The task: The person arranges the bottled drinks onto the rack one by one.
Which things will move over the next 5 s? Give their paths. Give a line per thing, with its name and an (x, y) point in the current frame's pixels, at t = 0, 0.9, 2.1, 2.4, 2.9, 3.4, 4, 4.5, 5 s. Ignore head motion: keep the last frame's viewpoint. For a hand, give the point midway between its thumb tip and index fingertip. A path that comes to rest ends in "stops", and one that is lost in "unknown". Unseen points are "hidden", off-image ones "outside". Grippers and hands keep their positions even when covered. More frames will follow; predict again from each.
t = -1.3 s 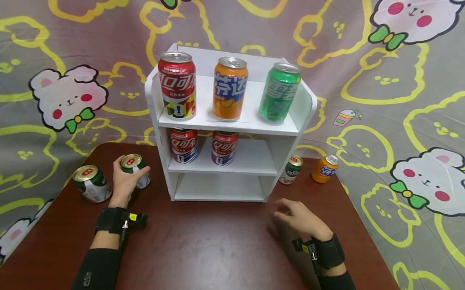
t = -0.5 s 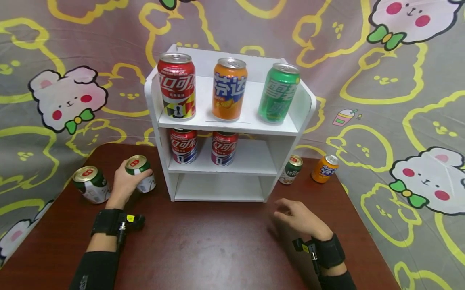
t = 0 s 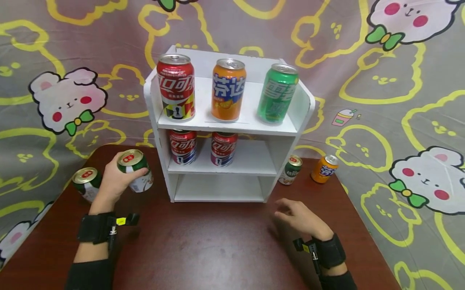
green and white can with gold lid: (135, 170) (167, 184) (255, 163) (259, 155) (263, 150) stops
left hand: (141, 161) (175, 175) (263, 157) (265, 146) (267, 137) (264, 150) (261, 148) stops

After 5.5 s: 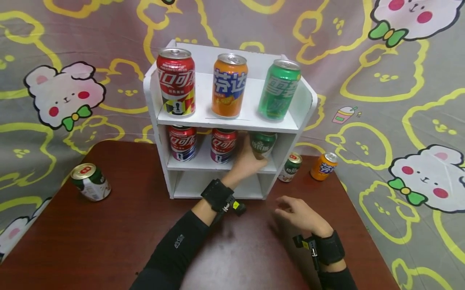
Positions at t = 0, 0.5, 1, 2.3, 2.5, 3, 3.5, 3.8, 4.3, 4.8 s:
green and white can with gold lid: (290, 168) (290, 168) (290, 168) (290, 168) (290, 168) (291, 167) (291, 166) (291, 167) (292, 182) (289, 202)
left hand: (259, 146) (260, 148) (262, 147) (213, 191) (198, 193) (169, 187) (156, 182) stops
right hand: (275, 207) (275, 207) (276, 207) (297, 185) (298, 178) (294, 165) (291, 161) (290, 162) (290, 177) (285, 198)

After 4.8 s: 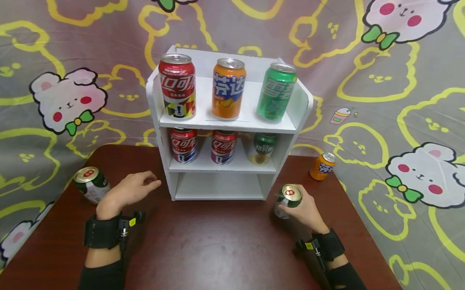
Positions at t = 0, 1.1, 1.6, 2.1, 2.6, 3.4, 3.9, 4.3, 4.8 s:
green and white can with gold lid: (288, 201) (233, 194) (230, 190) (228, 189) (224, 187) (213, 185) (206, 184) (200, 184) (196, 184)
right hand: (284, 197) (228, 192) (225, 186) (222, 187) (218, 188) (205, 186) (198, 184) (194, 180) (190, 180)

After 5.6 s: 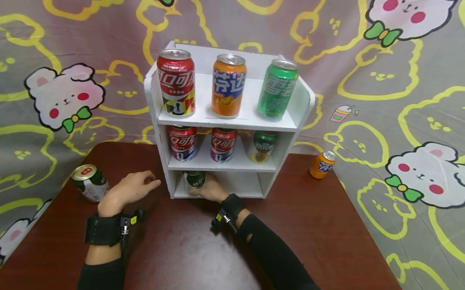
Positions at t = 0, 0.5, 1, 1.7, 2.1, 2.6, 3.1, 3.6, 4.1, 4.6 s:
right hand: (190, 184) (190, 183) (188, 181) (185, 178) (186, 178) (186, 176) (186, 177) (207, 199) (253, 215) (299, 191)

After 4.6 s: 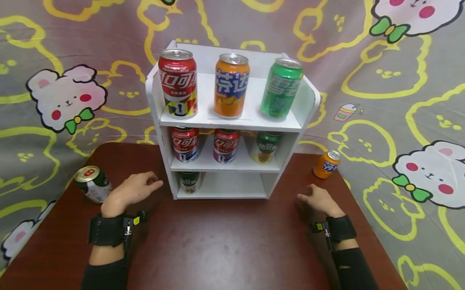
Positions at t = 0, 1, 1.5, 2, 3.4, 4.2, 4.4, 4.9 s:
orange Fanta can: (327, 164) (327, 163) (328, 163) (327, 164) (322, 172) (320, 177) (320, 178) (313, 183)
right hand: (303, 191) (332, 156) (331, 157) (330, 159) (323, 168) (320, 173) (320, 175) (313, 179)

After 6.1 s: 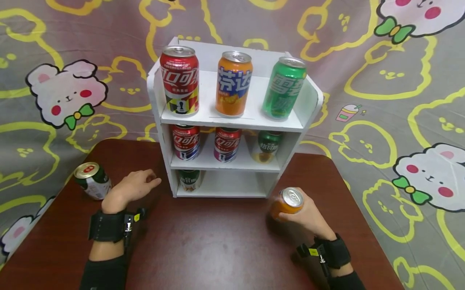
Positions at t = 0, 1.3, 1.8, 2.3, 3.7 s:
orange Fanta can: (287, 204) (241, 190) (235, 186) (230, 184) (221, 182)
right hand: (282, 204) (235, 189) (229, 186) (224, 184) (216, 180)

